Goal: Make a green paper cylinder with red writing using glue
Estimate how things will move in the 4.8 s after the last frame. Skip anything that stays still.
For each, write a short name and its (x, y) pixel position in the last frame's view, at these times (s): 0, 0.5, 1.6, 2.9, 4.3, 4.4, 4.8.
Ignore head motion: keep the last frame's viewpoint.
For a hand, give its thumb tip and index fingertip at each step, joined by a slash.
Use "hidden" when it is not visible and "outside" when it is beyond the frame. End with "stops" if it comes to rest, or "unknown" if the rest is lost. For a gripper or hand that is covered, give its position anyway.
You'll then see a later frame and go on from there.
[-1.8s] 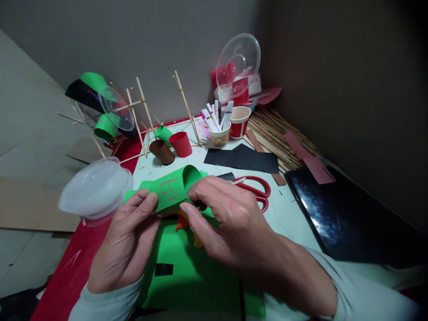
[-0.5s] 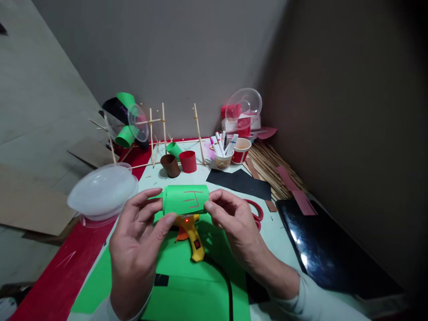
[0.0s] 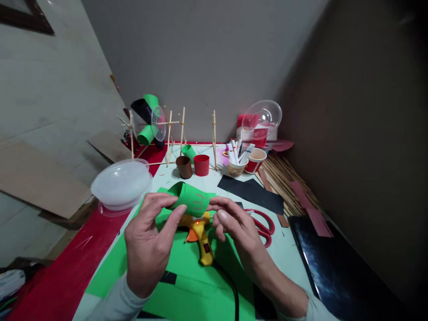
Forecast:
green paper tube with red writing: (188, 199) (192, 212) (224, 197) (207, 211) (207, 212) (205, 212) (177, 191)
left hand: (182, 205)/(180, 205) (188, 207)/(190, 206) (210, 215)/(200, 204) (212, 222)/(191, 187) (220, 223)/(215, 211) (218, 221)/(213, 209) (180, 194)/(176, 186)
right hand: (217, 207)/(208, 204) (242, 186)/(245, 204) (237, 202)/(252, 190) (219, 215)/(233, 193) (215, 216)/(222, 188) (213, 218)/(221, 187) (271, 183)/(270, 191)

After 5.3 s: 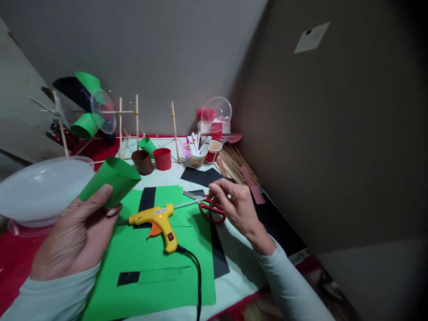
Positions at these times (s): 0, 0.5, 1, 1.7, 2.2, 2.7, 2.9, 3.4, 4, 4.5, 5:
green paper tube with red writing: (119, 187) (102, 187) (80, 183) (131, 185) (146, 194) (151, 197) (150, 198) (148, 197) (157, 206) (163, 206) (159, 208)
red-handled scissors: (209, 205) (201, 203) (234, 219) (190, 200) (188, 209) (188, 213) (187, 212) (187, 212) (190, 194) (195, 195) (193, 199)
right hand: (212, 185)/(212, 198) (209, 208)/(202, 205) (241, 223)/(231, 214) (179, 218)/(181, 194) (182, 224)/(181, 203) (180, 229)/(180, 208) (179, 230)/(180, 209) (177, 229)/(180, 215) (169, 213)/(182, 190) (172, 216)/(184, 191) (175, 217)/(183, 194)

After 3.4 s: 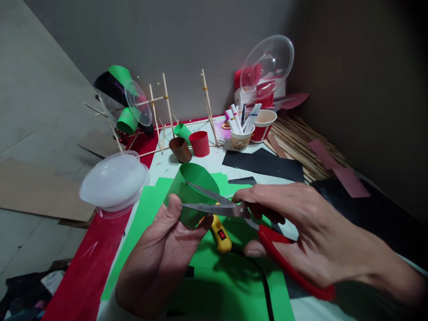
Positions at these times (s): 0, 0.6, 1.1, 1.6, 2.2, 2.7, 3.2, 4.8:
green paper tube with red writing: (193, 192) (206, 205) (213, 205) (208, 206) (179, 196) (182, 196) (185, 196) (187, 198)
red-handled scissors: (249, 216) (254, 191) (261, 192) (258, 197) (238, 221) (240, 221) (240, 225) hidden
left hand: (182, 190)/(188, 181) (206, 198)/(212, 189) (215, 207)/(220, 206) (210, 202)/(216, 190) (177, 193)/(175, 192) (179, 189)/(183, 191) (178, 190)/(180, 191) (178, 187)/(185, 178)
right hand: (239, 240)/(239, 219) (225, 218)/(239, 184) (229, 221)/(241, 184) (233, 222)/(239, 190) (241, 230)/(232, 218) (241, 234)/(232, 225) (247, 240)/(251, 244) unknown

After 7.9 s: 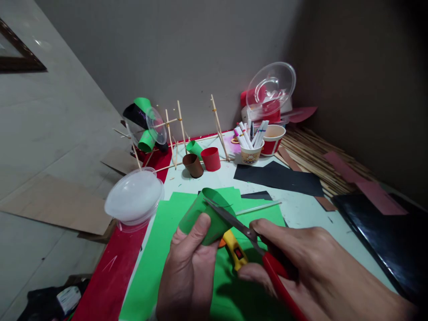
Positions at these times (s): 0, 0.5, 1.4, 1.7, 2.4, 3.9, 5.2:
green paper tube with red writing: (208, 216) (210, 216) (201, 210) (207, 213) (234, 224) (252, 212) (202, 174)
red-handled scissors: (257, 243) (258, 244) (263, 205) (261, 208) (278, 221) stops
left hand: (211, 212)/(215, 191) (216, 213)/(223, 193) (185, 204)/(191, 199) (193, 202)/(201, 193) (222, 212)/(236, 210) (219, 205)/(218, 207) (170, 203)/(170, 200)
right hand: (242, 258)/(254, 260) (245, 252)/(259, 267) (272, 209)/(267, 208) (269, 213)/(265, 212) (243, 229)/(255, 230) (265, 205)/(270, 214) (226, 164)/(218, 161)

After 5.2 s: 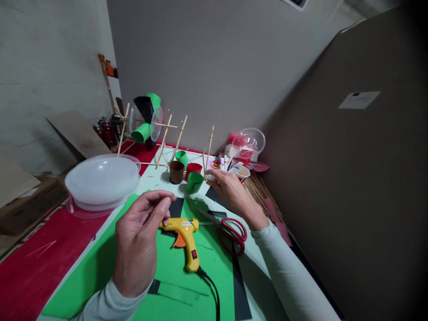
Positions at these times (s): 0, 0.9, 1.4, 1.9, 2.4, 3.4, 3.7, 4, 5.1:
green paper tube with red writing: (195, 183) (206, 191) (196, 185) (229, 245) (247, 269) (242, 258) (247, 258) (243, 251) (235, 242)
left hand: (172, 197)/(171, 195) (181, 200)/(177, 195) (179, 200)/(177, 197) (215, 233)/(203, 201) (226, 250)/(218, 235) (218, 234)/(211, 226) (220, 243)/(223, 227) (229, 247)/(223, 238) (213, 237)/(214, 228)
right hand: (209, 182)/(204, 177) (227, 201)/(228, 213) (189, 184)/(198, 163) (209, 223)/(221, 189) (226, 247)/(232, 215) (225, 242)/(228, 217) (224, 241)/(228, 216) (224, 244)/(229, 216) (227, 236)/(227, 217)

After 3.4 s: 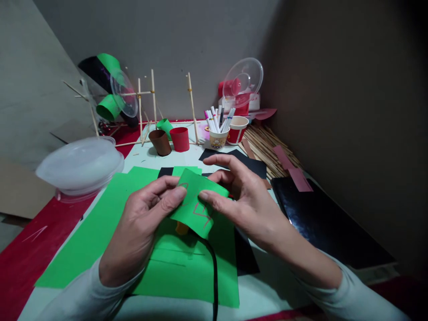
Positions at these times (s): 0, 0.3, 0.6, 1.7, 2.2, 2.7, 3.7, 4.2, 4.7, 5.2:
green paper tube with red writing: (199, 202) (208, 201) (209, 195) (191, 184) (193, 181) (192, 176) (196, 174) (198, 181) (193, 172) (195, 176)
left hand: (188, 186)/(185, 181) (193, 197)/(193, 176) (204, 199)/(199, 191) (188, 193)/(189, 183) (184, 179)/(179, 156) (171, 174)/(182, 160) (197, 196)/(179, 156) (181, 184)/(180, 165) (192, 193)/(186, 176) (189, 200)/(187, 179)
right hand: (200, 194)/(204, 166) (201, 195)/(204, 165) (201, 198)/(205, 164) (196, 185)/(205, 167) (205, 180)/(212, 167) (208, 177)/(214, 166) (201, 178)/(216, 158) (199, 184)/(211, 164) (194, 197)/(207, 160) (201, 193)/(209, 160)

